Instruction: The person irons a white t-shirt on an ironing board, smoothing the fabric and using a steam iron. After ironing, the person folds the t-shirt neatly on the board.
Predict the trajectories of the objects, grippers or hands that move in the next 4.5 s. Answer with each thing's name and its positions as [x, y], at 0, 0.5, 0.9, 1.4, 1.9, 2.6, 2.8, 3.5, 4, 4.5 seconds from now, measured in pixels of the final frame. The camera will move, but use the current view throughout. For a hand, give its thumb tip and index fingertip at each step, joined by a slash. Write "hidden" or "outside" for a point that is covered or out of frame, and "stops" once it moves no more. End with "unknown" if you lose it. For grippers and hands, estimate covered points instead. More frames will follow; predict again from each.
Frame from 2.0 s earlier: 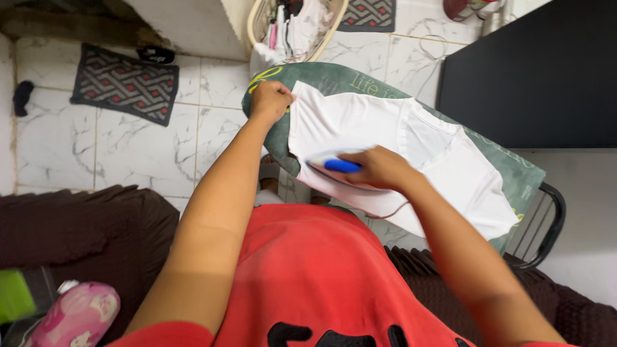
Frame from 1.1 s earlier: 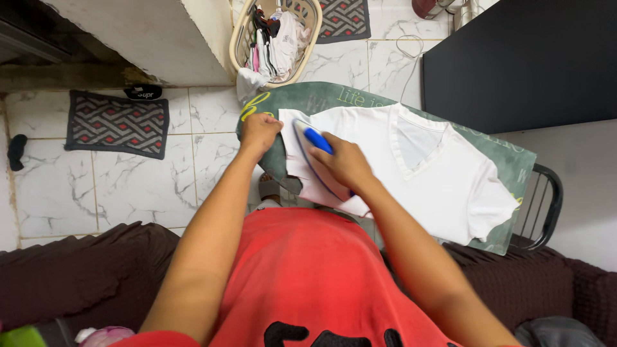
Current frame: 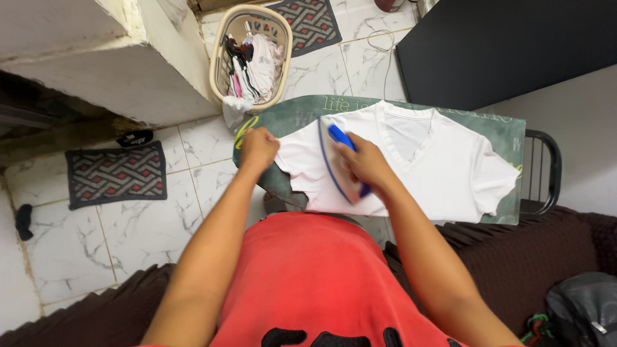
blue and white steam iron: [342, 159] [331, 151] [384, 193] [382, 190] [365, 175] [399, 207] [386, 159] [383, 139] [440, 214] [453, 186]
white V-neck t-shirt: [397, 164] [406, 160] [406, 162] [404, 166] [412, 165] [407, 171] [414, 170] [414, 170] [401, 173] [404, 162]
left hand: [278, 142]/[271, 141] [275, 144]/[269, 146] [273, 144]/[267, 145] [273, 147]/[266, 148] [275, 146]/[268, 147] [282, 150]/[272, 144] [321, 156]/[319, 145] [329, 167]/[329, 145] [377, 117]/[370, 107] [379, 105]/[373, 100]
right hand: [341, 147]/[338, 144] [323, 140]/[325, 133] [374, 184]/[377, 170] [376, 177]/[380, 164] [356, 165]/[357, 147] [391, 195]/[392, 183] [386, 143]/[385, 146] [382, 126]/[381, 130] [435, 200]/[436, 187] [443, 176]/[440, 160]

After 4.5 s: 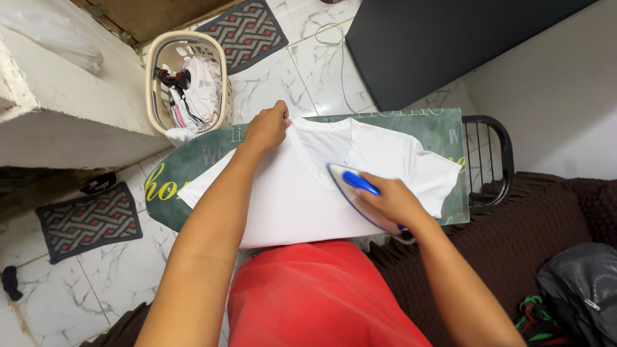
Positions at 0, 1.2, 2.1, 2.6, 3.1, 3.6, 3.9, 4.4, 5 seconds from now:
blue and white steam iron: [368, 200] [382, 204] [352, 156] [336, 191] [340, 193] [367, 183] [376, 203] [399, 152] [505, 197]
left hand: [289, 122]/[282, 119] [291, 129]/[277, 125] [297, 128]/[292, 118] [294, 141]/[288, 129] [301, 203]/[302, 193] [328, 216]/[316, 177] [328, 216]/[315, 177] [340, 212]/[324, 177] [448, 188]/[456, 165]
right hand: [354, 193]/[354, 173] [379, 197]/[378, 178] [349, 150]/[351, 134] [331, 189]/[335, 169] [335, 190]/[340, 172] [372, 165]/[368, 168] [376, 189]/[376, 182] [401, 131]/[395, 127] [515, 186]/[504, 170]

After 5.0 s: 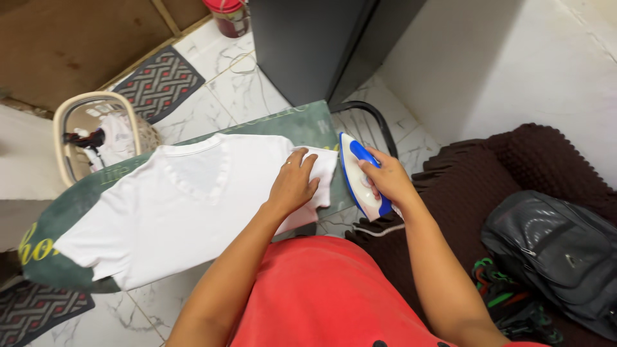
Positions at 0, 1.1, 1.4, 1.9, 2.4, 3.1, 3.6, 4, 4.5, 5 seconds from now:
blue and white steam iron: [364, 176] [368, 157] stops
white V-neck t-shirt: [207, 202] [207, 202] [214, 198] [201, 191] [204, 182] [214, 196] [223, 195] [220, 196] [218, 193] [210, 196]
left hand: [316, 181]/[314, 157] [214, 176]/[207, 162] [110, 215]/[88, 201] [38, 185]/[36, 186] [76, 172]/[58, 168] [96, 180]/[92, 185] [110, 170]/[99, 171] [111, 185]/[97, 185] [144, 262]/[137, 264] [127, 270]/[127, 267]
right hand: [361, 164]/[357, 151] [299, 158]/[303, 140] [298, 160]/[308, 141] [304, 97]/[312, 98] [292, 88]/[298, 76] [292, 116]/[296, 119] [289, 114]/[294, 107] [293, 133]/[301, 123] [313, 207]/[322, 209] [314, 209]/[322, 204]

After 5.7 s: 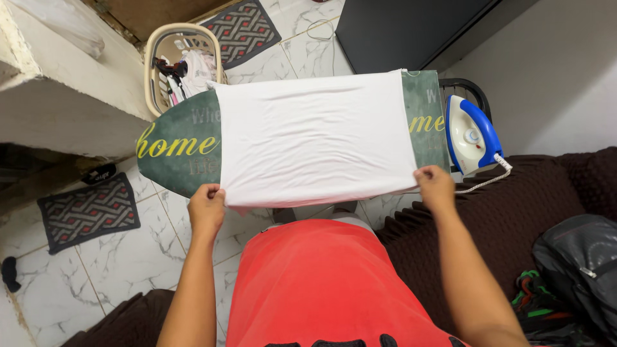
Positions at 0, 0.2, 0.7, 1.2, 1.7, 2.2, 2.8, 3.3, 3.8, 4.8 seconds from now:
blue and white steam iron: [471, 135] [471, 135] [471, 135] [471, 135] [471, 135] [471, 135] [471, 135] [471, 135] [471, 135] [406, 97]
left hand: [222, 189]/[219, 187] [243, 187]/[233, 174] [309, 206]/[310, 177] [339, 206]/[339, 172] [324, 205]/[319, 174] [292, 188]/[252, 167] [329, 197]/[321, 164] [338, 208]/[339, 176] [422, 162]/[419, 120] [383, 172]/[367, 130]
right hand: [416, 172]/[420, 173] [401, 168]/[410, 155] [366, 185]/[370, 157] [344, 189]/[346, 155] [349, 203]/[344, 172] [374, 185]/[396, 154] [346, 186]/[346, 154] [380, 172]/[393, 144] [436, 146]/[453, 121] [409, 76]/[410, 61]

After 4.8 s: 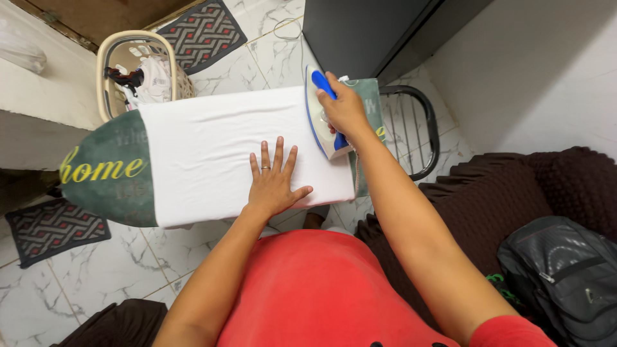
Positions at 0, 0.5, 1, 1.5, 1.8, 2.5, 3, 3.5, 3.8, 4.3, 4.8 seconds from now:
blue and white steam iron: [326, 114] [345, 188] [351, 190] [351, 148] [352, 186] [321, 106] [306, 100] [277, 110] [257, 103] [227, 121] [226, 127]
left hand: [310, 191]/[293, 148] [290, 188]/[270, 142] unknown
right hand: [319, 94]/[326, 76] [339, 175]/[346, 155] [345, 178]/[352, 156] [349, 135]/[354, 114] [343, 178]/[346, 152] [310, 102]/[299, 83] [297, 94]/[285, 75] [263, 110]/[247, 97] [237, 96]/[227, 82] [197, 115]/[187, 104] [200, 122]/[207, 96]

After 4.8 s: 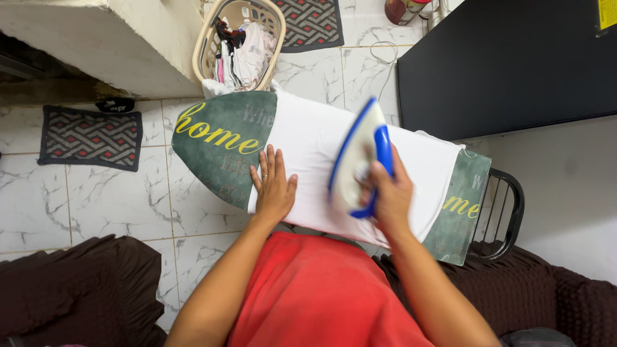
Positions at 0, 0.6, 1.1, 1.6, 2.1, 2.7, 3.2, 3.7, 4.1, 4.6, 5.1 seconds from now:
blue and white steam iron: [362, 162] [346, 138] [317, 132] [372, 136] [426, 188] [506, 257] [496, 245] [429, 165] [427, 184] [479, 223] [440, 243]
white V-neck t-shirt: [342, 170] [342, 170] [342, 170] [342, 170] [342, 170] [357, 184] [360, 180] stops
left hand: [296, 177]/[277, 150] [283, 180]/[267, 153] unknown
right hand: [372, 165]/[380, 140] [342, 128]/[342, 113] [311, 129]/[305, 115] [365, 133]/[358, 115] [419, 185]/[416, 165] [516, 252]/[515, 230] [506, 240]/[505, 216] [422, 161]/[422, 144] [415, 185]/[418, 170] [487, 217]/[481, 195] [445, 235]/[455, 226]

